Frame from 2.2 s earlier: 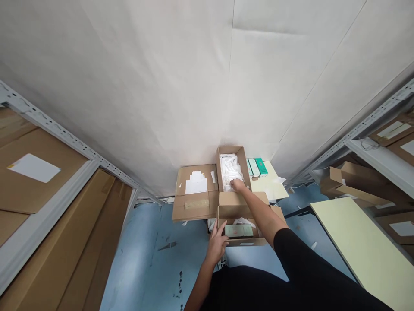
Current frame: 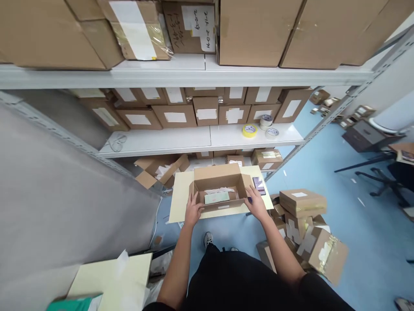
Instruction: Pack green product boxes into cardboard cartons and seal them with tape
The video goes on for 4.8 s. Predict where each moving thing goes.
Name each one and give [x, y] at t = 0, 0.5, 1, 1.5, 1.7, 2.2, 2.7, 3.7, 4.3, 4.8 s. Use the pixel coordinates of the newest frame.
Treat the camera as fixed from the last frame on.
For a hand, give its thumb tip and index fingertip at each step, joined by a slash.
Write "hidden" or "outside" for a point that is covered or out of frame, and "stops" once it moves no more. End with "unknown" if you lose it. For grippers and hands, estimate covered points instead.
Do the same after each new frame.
orange and blue tape dispenser: [256, 199] [256, 199] [256, 199] [256, 199] [256, 199] [256, 199] [256, 199] [254, 198] [233, 182] [235, 186]
left hand: [204, 208]/[206, 207] [193, 205]/[184, 197] [197, 213]/[202, 196] [197, 215]/[201, 200] [195, 195]/[197, 194] [198, 171]/[192, 164] [200, 182]/[192, 179] [205, 180]/[196, 185] [206, 181]/[197, 184] [209, 179]/[204, 176]
right hand: [246, 198]/[245, 188] [249, 197]/[253, 196] [240, 196]/[243, 190] [241, 204]/[242, 192] [244, 197]/[249, 190] [241, 194]/[248, 190] [241, 194]/[247, 187] [254, 199]/[255, 198] [239, 186]/[236, 181] [238, 189]/[235, 185]

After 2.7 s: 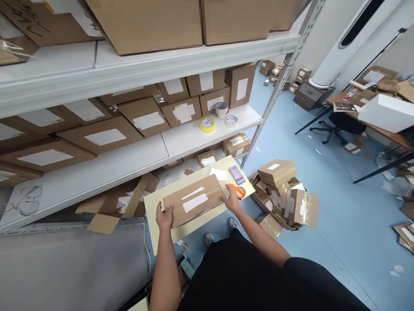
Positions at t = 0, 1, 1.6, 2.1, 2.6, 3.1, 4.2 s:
cardboard carton: [193, 200] [195, 198] [199, 198] [201, 198] [199, 197] [199, 197] [205, 197]
orange and blue tape dispenser: [237, 191] [235, 189] [208, 188] stops
left hand: [172, 202]/[162, 201] [177, 198]/[170, 207] [178, 198]/[170, 205] [179, 198]/[173, 196] [205, 186]/[205, 187] [203, 185]/[204, 186] [182, 193]/[183, 193]
right hand: [221, 196]/[224, 185] [235, 193]/[236, 190] [214, 192]/[210, 187] [214, 195]/[210, 190] [214, 197]/[209, 190] [217, 195]/[211, 189] [214, 190]/[213, 189]

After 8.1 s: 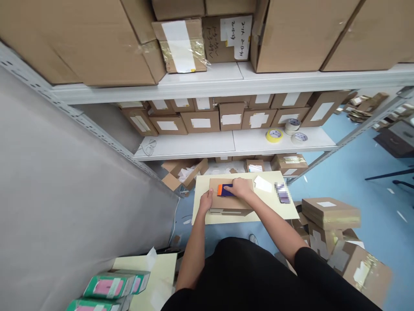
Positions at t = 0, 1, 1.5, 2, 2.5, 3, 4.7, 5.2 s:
cardboard carton: [230, 196] [235, 190] [222, 194] [242, 197] [245, 195] hidden [224, 184] [224, 184]
orange and blue tape dispenser: [226, 190] [258, 191] [219, 187] [237, 193] [294, 206] [246, 188] [250, 183] [258, 192]
left hand: [211, 188]/[215, 193] [214, 181]/[214, 184] [205, 180]/[201, 181] [223, 188]/[223, 189] [224, 188]/[224, 188] unknown
right hand: [227, 187]/[236, 187] [264, 187]/[268, 195] [219, 183]/[226, 187] [241, 190]/[244, 186] [296, 202]/[304, 206] [252, 183]/[259, 190] [256, 186]/[259, 185] unknown

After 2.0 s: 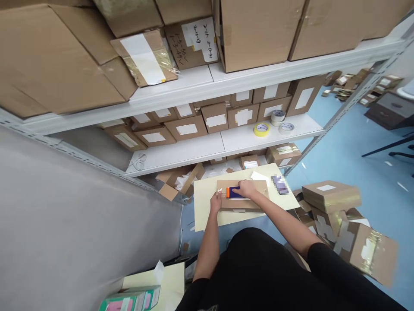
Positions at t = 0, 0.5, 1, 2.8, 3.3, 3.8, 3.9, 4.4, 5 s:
cardboard carton: [241, 196] [243, 194] hidden [221, 186] [220, 186] [222, 186] [228, 189] [233, 189] [236, 184]
orange and blue tape dispenser: [235, 193] [293, 196] [243, 187] [247, 181] [257, 188] [266, 196] stops
right hand: [237, 190]/[240, 185] [292, 192]/[301, 195] [245, 182]/[253, 187] [251, 183]/[255, 182] unknown

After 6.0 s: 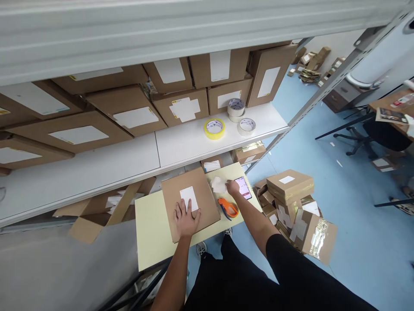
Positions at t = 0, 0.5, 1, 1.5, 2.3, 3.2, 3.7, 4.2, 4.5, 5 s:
white adhesive label: [219, 185] [225, 189] [222, 190] [198, 195] [197, 214] [191, 219] [198, 223] [159, 218] [106, 237] [24, 295]
label backing paper: hidden hidden hidden hidden hidden hidden [204, 214] [186, 216] [166, 215] [80, 227]
left hand: [198, 210]/[190, 199] [207, 201]/[202, 190] [216, 194]/[217, 191] [191, 198]/[193, 199] [201, 222]/[198, 217] [191, 222]/[176, 214] [189, 224]/[198, 217] [145, 220]/[153, 216] [96, 238]/[113, 232] [13, 308]/[35, 291]
right hand: [223, 183]/[225, 180] [233, 191]/[230, 188] [232, 190]/[230, 183] [222, 193]/[223, 195] [205, 211]/[206, 211] [205, 227]/[206, 226] [204, 224]/[205, 224] [199, 212]/[206, 215] [167, 217]/[174, 209] [81, 226]/[91, 222]

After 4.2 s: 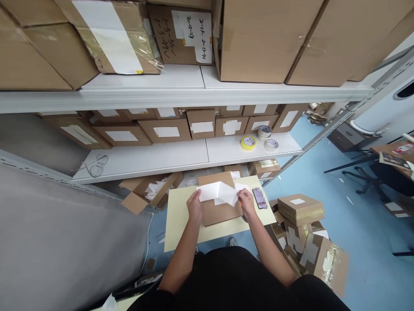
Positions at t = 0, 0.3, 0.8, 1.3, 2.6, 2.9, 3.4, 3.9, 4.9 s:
cardboard carton: [219, 200] [219, 200] [219, 200] [219, 200] [219, 200] [218, 198] [202, 202] [190, 206] [336, 254]
white adhesive label: [208, 192] [173, 197] [118, 222] [174, 198] [218, 194] [218, 196] [194, 200] hidden hidden
label backing paper: [227, 194] [210, 194] [146, 191] hidden hidden hidden hidden hidden hidden
left hand: [201, 190]/[202, 191] [170, 194]/[175, 196] [114, 227]/[121, 224] [179, 218]/[177, 209] [215, 199]/[210, 196] [219, 207]/[217, 199] [196, 209]/[195, 204] [182, 222]/[180, 212] [311, 265]/[305, 250]
right hand: [237, 193]/[241, 197] [211, 195]/[214, 192] [148, 190]/[153, 190] [177, 202]/[180, 205] [223, 198]/[227, 194] [238, 203]/[239, 200] [215, 219]/[215, 211] [199, 221]/[200, 215] [341, 296]/[341, 284]

